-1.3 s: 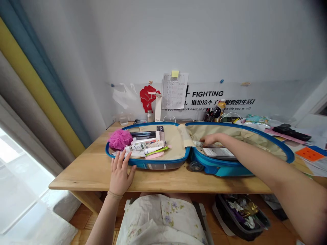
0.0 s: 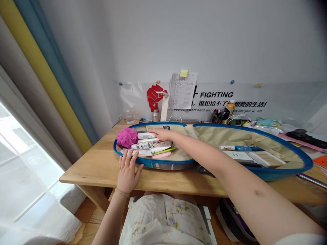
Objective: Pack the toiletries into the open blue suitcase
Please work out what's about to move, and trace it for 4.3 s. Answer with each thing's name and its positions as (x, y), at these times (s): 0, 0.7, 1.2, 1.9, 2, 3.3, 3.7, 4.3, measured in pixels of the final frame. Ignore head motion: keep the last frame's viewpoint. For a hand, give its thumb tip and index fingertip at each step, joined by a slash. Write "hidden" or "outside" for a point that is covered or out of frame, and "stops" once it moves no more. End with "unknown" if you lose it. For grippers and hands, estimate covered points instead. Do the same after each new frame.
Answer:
small tube with white cap: (227, 148) (227, 148) (226, 141) (224, 133) (213, 122) (165, 136) stops
right hand: (155, 136)/(147, 133) (218, 132)/(216, 133) unknown

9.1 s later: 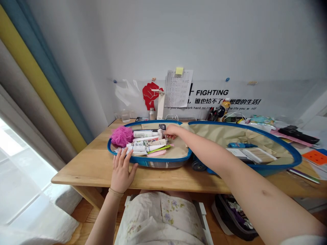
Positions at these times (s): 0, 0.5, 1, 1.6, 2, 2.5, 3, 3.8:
long white box: (237, 153) (237, 153) (237, 153) (220, 144) (171, 115) (137, 126) (141, 126) (141, 126)
glossy black bottle: (246, 161) (246, 161) (246, 161) (246, 161) (246, 161) (246, 161) (246, 161) (225, 126)
right hand: (161, 134)/(164, 135) (164, 128)/(167, 131) (225, 149)/(214, 145) (237, 146)/(221, 141) (181, 123)/(176, 113) (140, 125)/(142, 123) (194, 119)/(191, 119) (229, 128)/(226, 123)

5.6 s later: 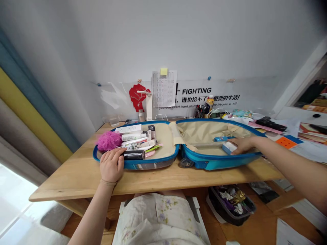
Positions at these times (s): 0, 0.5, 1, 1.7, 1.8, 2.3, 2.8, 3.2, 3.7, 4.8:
glossy black bottle: (130, 155) (129, 155) (127, 155) (124, 156) (124, 155) (124, 156) (126, 156) (125, 156) (121, 156) (120, 157)
small blue bottle: (222, 139) hidden hidden (123, 137) (122, 139) (117, 141) stops
clear box of cotton swabs: (235, 146) (235, 146) (235, 146) (235, 146) (235, 146) (234, 146) (232, 146) (176, 122) (146, 140) (145, 146)

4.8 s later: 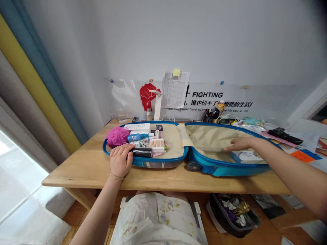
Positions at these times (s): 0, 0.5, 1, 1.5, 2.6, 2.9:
open blue suitcase: (195, 148) (195, 148) (195, 148) (195, 148) (192, 149) (182, 148)
glossy black bottle: (138, 152) (137, 152) (137, 152) (138, 153) (81, 150) (81, 150)
white and blue box: (246, 157) (240, 157) (223, 130) (160, 132) (157, 135) (157, 135)
left hand: (131, 151)/(135, 146) (130, 151)/(135, 146) (131, 151)/(135, 146) (130, 151)/(135, 146) (169, 158)/(167, 158) (155, 157)/(154, 158)
right hand: (222, 151)/(229, 148) (237, 160)/(237, 152) (218, 133)/(222, 119) (163, 140)/(158, 125) (226, 166)/(226, 165) (211, 165)/(212, 166)

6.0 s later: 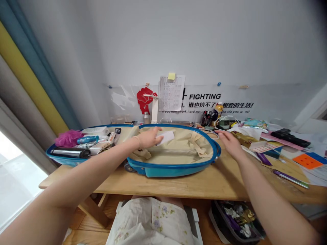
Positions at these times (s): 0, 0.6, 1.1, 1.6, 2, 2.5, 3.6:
long white box: (95, 131) (95, 131) (95, 131) (95, 131) (98, 129) (99, 128) (173, 150)
white and blue box: (166, 137) (189, 157) (195, 157) (190, 157) stops
left hand: (162, 136)/(160, 130) (185, 161)/(185, 152) (191, 164)/(193, 152) (178, 150)/(179, 144) (106, 125)/(108, 122) (101, 132)/(104, 128) (171, 155)/(177, 141)
right hand: (219, 132)/(215, 132) (212, 153)/(203, 147) (203, 165)/(199, 155) (199, 166)/(193, 158) stops

